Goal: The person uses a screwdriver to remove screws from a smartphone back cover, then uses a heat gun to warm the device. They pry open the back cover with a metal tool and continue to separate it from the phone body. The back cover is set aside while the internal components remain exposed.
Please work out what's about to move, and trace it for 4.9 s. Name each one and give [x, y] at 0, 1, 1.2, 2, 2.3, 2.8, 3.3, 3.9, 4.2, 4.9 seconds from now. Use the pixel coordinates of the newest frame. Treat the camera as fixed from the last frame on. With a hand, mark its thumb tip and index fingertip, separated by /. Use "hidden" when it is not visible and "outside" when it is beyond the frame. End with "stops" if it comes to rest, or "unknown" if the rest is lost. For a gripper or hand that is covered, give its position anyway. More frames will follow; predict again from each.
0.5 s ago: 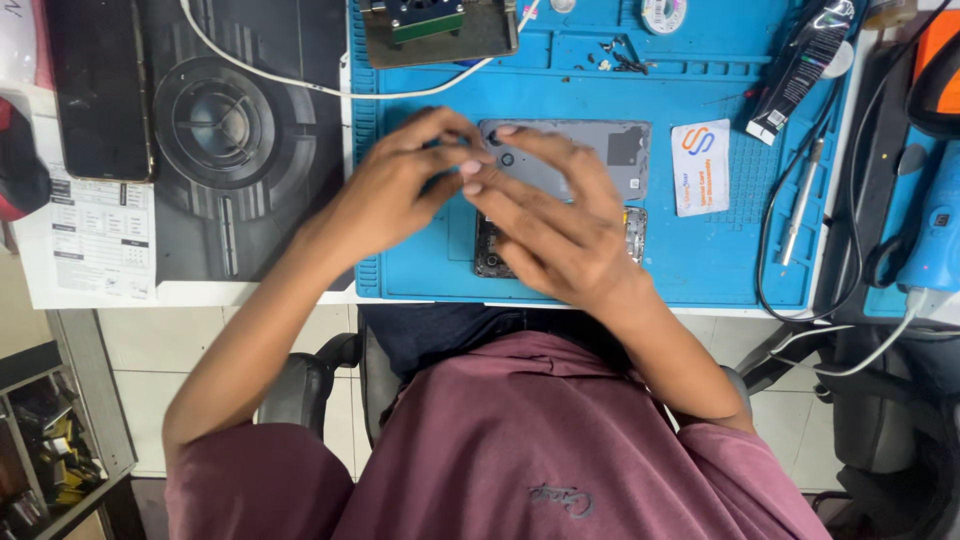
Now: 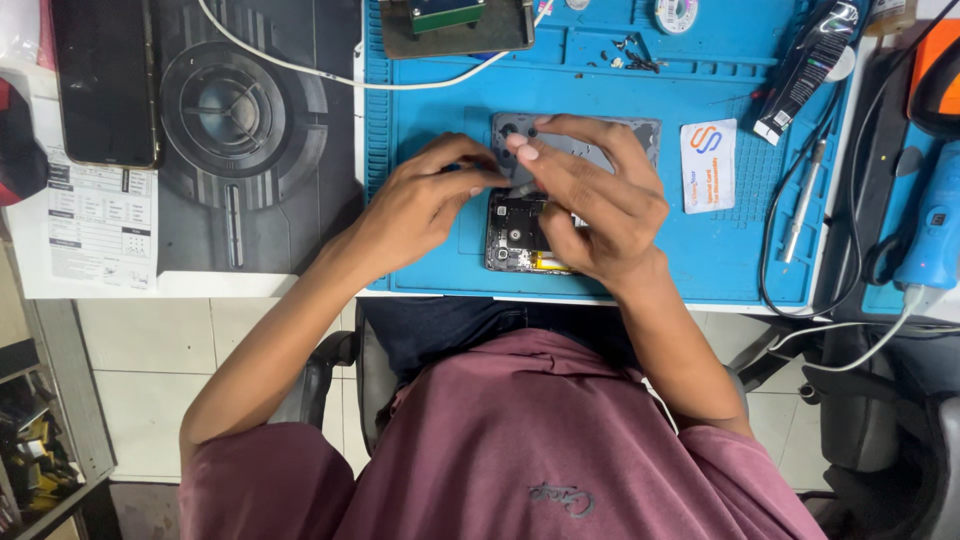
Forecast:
red-handled precision screwdriver: [528, 162] [552, 168] [574, 166] [551, 232] [531, 249] [496, 277] [494, 283] hidden hidden hidden
left hand: [474, 194]/[505, 180] [496, 213]/[502, 192] [501, 209]/[504, 197] [488, 197]/[484, 183] [490, 193]/[488, 178] [492, 193]/[499, 188] [491, 184]/[488, 178] [496, 201]/[491, 178] [509, 199]/[517, 191] [499, 207]/[489, 186]
right hand: [547, 187]/[524, 138] [523, 169]/[541, 126] [554, 157]/[577, 115] [525, 236]/[539, 202] [505, 267]/[500, 244] [473, 303]/[458, 287] [454, 319]/[453, 293] [504, 284]/[485, 263] [495, 303]/[481, 276] [490, 290]/[485, 270]

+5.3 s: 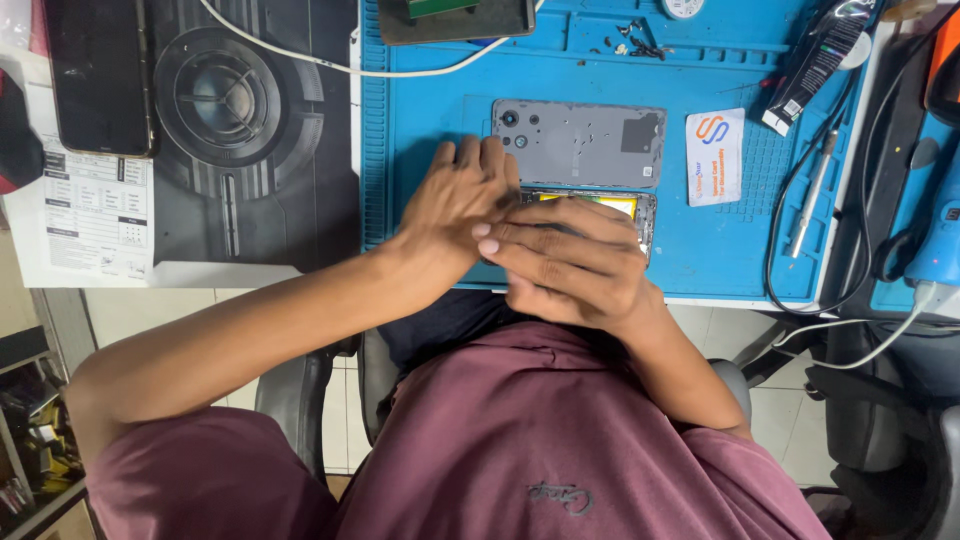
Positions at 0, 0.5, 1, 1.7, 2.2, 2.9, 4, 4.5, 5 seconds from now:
red-handled precision screwdriver: hidden hidden hidden [516, 248] [533, 242] [596, 200] [536, 188] [519, 185] [501, 181]
left hand: [496, 202]/[489, 182] [485, 205]/[480, 200] [468, 230]/[476, 211] [484, 279]/[480, 245] [489, 278]/[484, 246] [554, 149]/[568, 136] [475, 227]/[491, 193] stops
right hand: [500, 258]/[486, 239] [490, 261]/[484, 239] [495, 259]/[486, 238] [509, 256]/[498, 222] [514, 248]/[514, 211] [569, 207]/[596, 163] [527, 191]/[541, 162] [475, 184]/[474, 143] [480, 196]/[484, 146]

